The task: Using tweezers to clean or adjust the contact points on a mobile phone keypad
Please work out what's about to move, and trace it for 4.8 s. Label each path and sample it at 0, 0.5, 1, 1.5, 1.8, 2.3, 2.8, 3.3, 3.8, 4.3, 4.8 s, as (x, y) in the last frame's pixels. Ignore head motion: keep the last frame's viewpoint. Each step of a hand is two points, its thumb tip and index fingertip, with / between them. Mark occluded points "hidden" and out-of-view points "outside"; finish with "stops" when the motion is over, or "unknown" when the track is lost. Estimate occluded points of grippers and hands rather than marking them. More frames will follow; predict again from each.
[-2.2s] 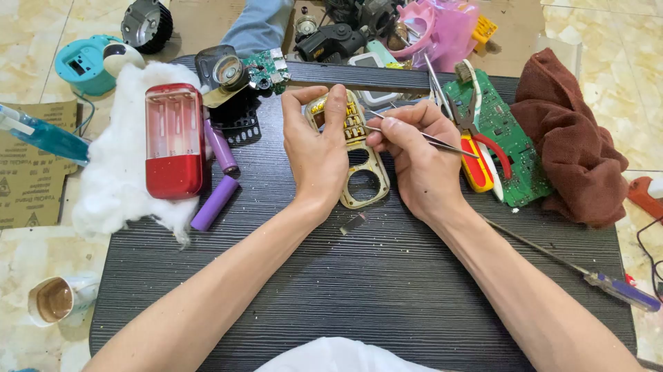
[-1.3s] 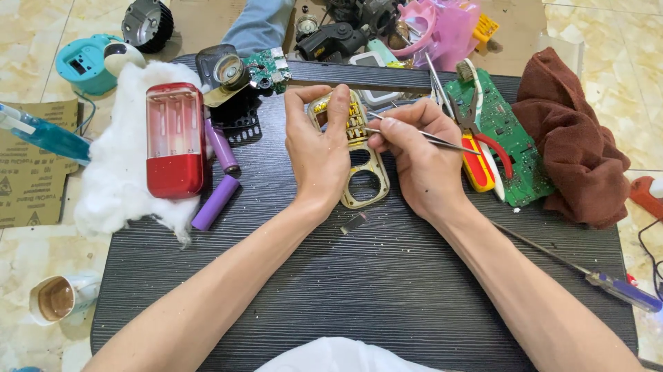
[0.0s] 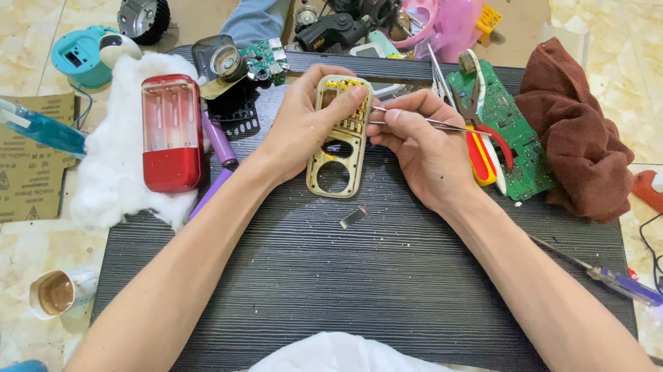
left hand: (362, 91)/(355, 82) (368, 86)/(357, 85) (380, 95)/(368, 96) (382, 98)/(370, 98) (382, 96)/(369, 97) (381, 95)/(369, 98) (377, 95)/(369, 100) (378, 94)/(369, 99) (378, 90)/(367, 98) (376, 93)/(362, 98) (376, 93)/(362, 99)
right hand: (388, 116)/(389, 111) (383, 120)/(388, 112) (379, 123)/(388, 124) (379, 124)/(391, 124) (381, 121)/(395, 123) (380, 122)/(396, 124) (377, 123)/(390, 125) (382, 118)/(394, 119) (387, 112)/(397, 112) stops

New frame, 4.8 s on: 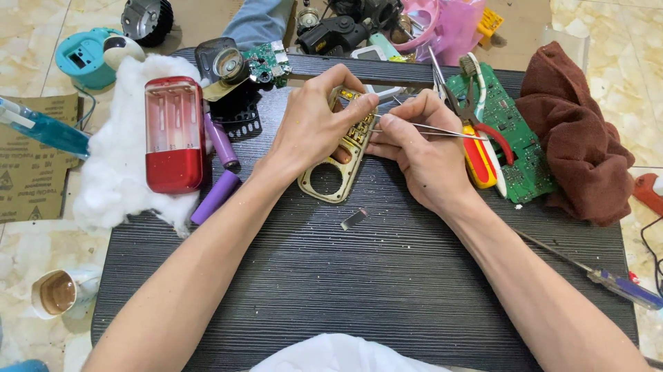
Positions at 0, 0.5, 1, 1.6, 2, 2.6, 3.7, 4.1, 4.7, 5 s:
left hand: (377, 97)/(363, 102) (377, 94)/(362, 99) (371, 82)/(364, 79) (369, 88)/(356, 96) (372, 89)/(358, 100) (368, 88)/(355, 98) (369, 89)/(355, 99) (363, 82)/(353, 93) stops

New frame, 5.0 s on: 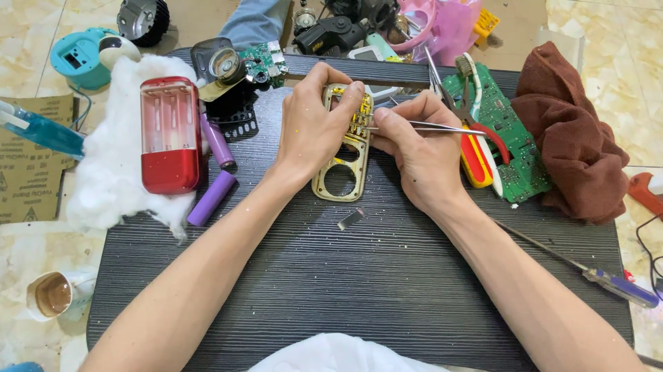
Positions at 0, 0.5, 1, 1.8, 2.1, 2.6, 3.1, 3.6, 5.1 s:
left hand: (358, 85)/(350, 94) (358, 87)/(349, 96) (357, 88)/(348, 97) (359, 86)/(349, 95) (360, 85)/(349, 98) (360, 84)/(350, 96) (359, 86)/(349, 98) (359, 84)/(349, 97) (341, 68)/(330, 81)

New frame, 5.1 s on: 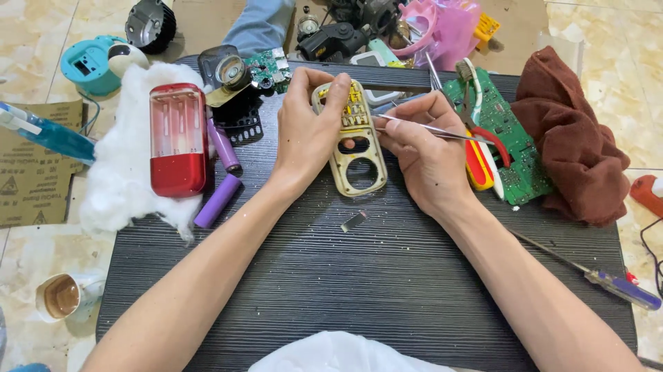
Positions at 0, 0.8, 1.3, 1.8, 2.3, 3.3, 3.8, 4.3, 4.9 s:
gold phone keypad housing: (350, 137) (358, 141) (357, 134) (359, 128) (362, 128) (376, 124) (369, 111) stops
metal tweezers: (430, 129) (419, 125) (415, 122) (413, 122) (414, 123) (423, 121) (422, 125) (414, 127) (414, 124)
left hand: (343, 76)/(333, 88) (344, 86)/(347, 76) (346, 89)/(332, 85) (339, 86)/(327, 88) (336, 84)/(339, 94) (380, 151)/(362, 97) (373, 149)/(370, 107) (380, 141)/(371, 107) (381, 132)/(372, 102)
right hand: (389, 125)/(404, 116) (383, 116)/(395, 115) (385, 116)/(389, 106) (381, 115)/(395, 112) (380, 115)/(393, 114) (390, 116)/(397, 108) (382, 123)/(400, 122) (380, 123)/(400, 127) (384, 120)/(394, 113)

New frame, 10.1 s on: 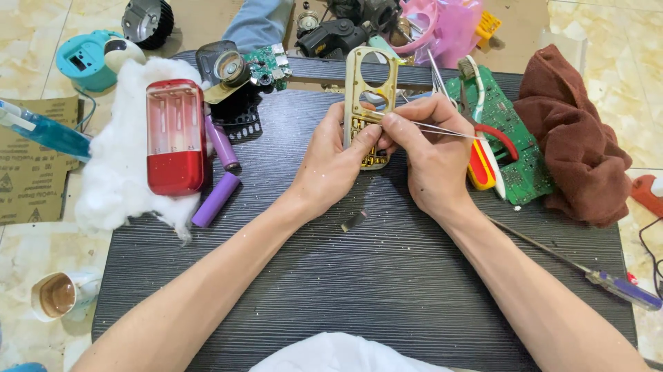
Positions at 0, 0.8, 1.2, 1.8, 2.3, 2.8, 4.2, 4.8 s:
left hand: (374, 124)/(372, 107) (375, 124)/(373, 106) (380, 126)/(378, 104) (375, 124)/(377, 107) (375, 123)/(380, 108) stops

